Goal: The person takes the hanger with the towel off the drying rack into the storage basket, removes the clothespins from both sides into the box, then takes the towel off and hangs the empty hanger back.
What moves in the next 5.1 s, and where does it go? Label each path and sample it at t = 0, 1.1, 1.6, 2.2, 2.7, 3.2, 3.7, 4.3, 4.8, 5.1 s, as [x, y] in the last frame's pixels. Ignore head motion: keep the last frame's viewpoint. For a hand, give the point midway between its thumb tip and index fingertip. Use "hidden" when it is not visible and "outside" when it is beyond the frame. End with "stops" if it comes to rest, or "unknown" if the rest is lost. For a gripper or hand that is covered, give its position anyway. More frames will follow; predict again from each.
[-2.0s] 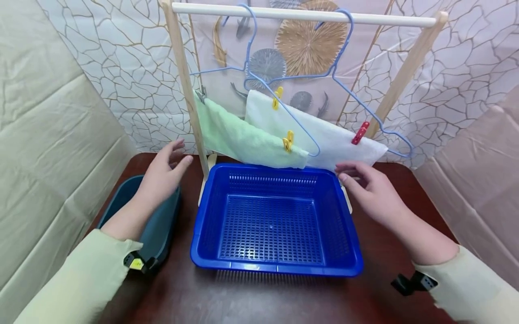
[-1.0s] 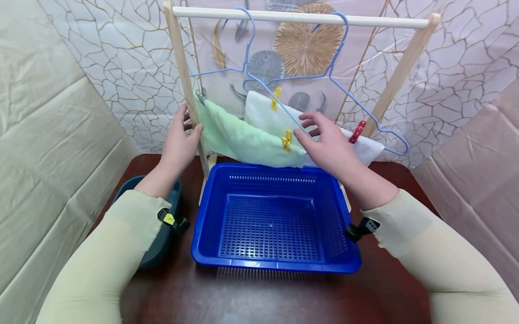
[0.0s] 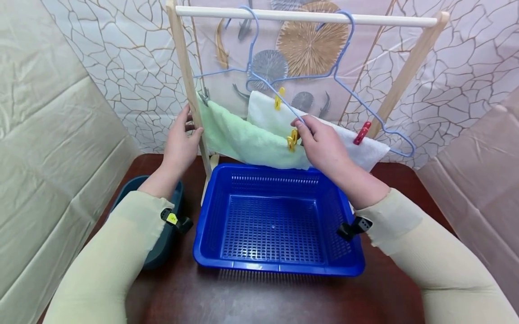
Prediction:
blue wire hanger: [249, 72] [276, 50] [290, 76] [303, 105] [300, 115] [297, 120] [294, 124] [292, 132] stops
light green towel: [249, 142] [265, 136] [275, 161] [284, 181] [286, 188] [286, 194] [285, 196] stops
gray clothespin: [204, 96] [214, 80] [220, 105] [227, 134] [230, 144] [229, 150] [228, 154] [225, 160] stops
yellow clothespin: [293, 140] [319, 133] [336, 155] [352, 175] [352, 179] [350, 182] [348, 184] [347, 189] stops
left hand: [203, 114] [202, 115] [201, 117] [202, 119] [201, 121] [202, 131] [224, 152] [233, 158] stops
right hand: [299, 124] [329, 115] [345, 136] [359, 157] [357, 163] [355, 165] [353, 168] [353, 173] stops

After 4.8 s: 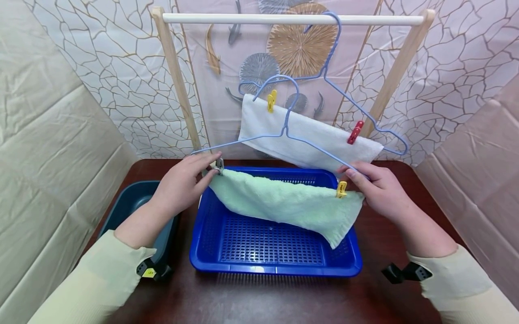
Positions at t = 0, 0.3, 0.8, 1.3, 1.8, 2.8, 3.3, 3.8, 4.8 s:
gray clothespin: [220, 165] [220, 166] [218, 170] [217, 170] [215, 169] [202, 170] [193, 176] [188, 177] [164, 188]
left hand: [226, 164] [226, 165] [226, 170] [223, 170] [218, 165] [201, 163] [195, 168] [192, 171] [176, 188]

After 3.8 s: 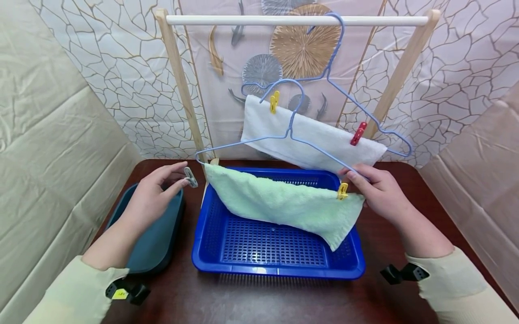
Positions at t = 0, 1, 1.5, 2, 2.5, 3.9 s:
gray clothespin: [191, 177] [166, 189] hidden hidden hidden [160, 206]
left hand: [195, 171] [178, 188] [173, 196] [169, 201] [172, 201] [172, 195]

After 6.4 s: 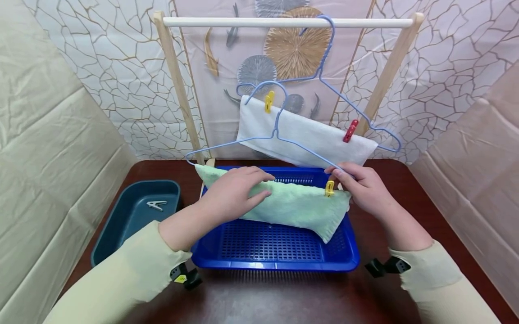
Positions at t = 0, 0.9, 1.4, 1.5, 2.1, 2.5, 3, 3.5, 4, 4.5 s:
light green towel: [277, 204] [249, 190] [248, 190] [248, 190] [251, 192] [252, 192] [253, 193] [254, 192] [252, 190] [253, 187]
yellow clothespin: [329, 188] [329, 188] [328, 187] [328, 188] [329, 188] [328, 189] [325, 194] [325, 189] [322, 185] [310, 186]
left hand: [277, 187] [323, 191] [333, 188] [334, 188] [336, 189] [335, 190] [333, 192] [333, 186] [331, 184] [319, 186]

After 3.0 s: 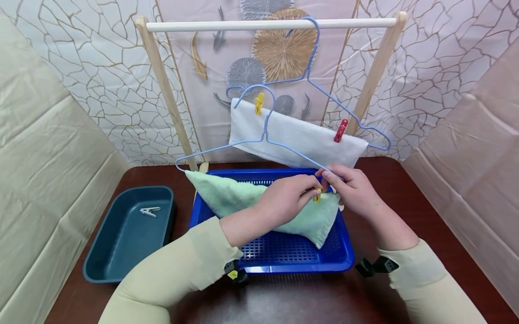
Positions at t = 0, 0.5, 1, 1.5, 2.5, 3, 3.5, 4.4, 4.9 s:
light green towel: [245, 196] [246, 195] [244, 193] [245, 189] [277, 210] [268, 206] stops
yellow clothespin: [317, 194] [317, 190] [314, 186] [301, 187] [268, 192] [243, 191] [222, 190] [177, 190] [159, 196]
left hand: [325, 192] [325, 186] [322, 185] [311, 187] [278, 193] [254, 191] [232, 189] [187, 190] [170, 194]

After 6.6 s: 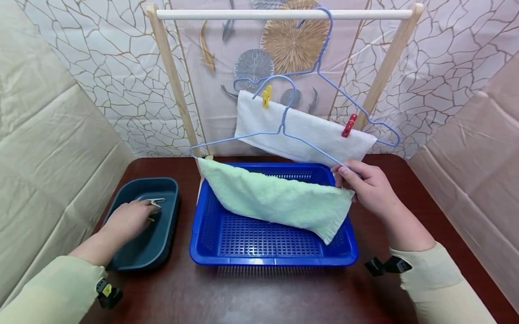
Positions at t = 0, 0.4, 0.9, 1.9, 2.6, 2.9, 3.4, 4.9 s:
left hand: [162, 214] [164, 216] [163, 215] [165, 195] [186, 177] [193, 170] [204, 165] [208, 167]

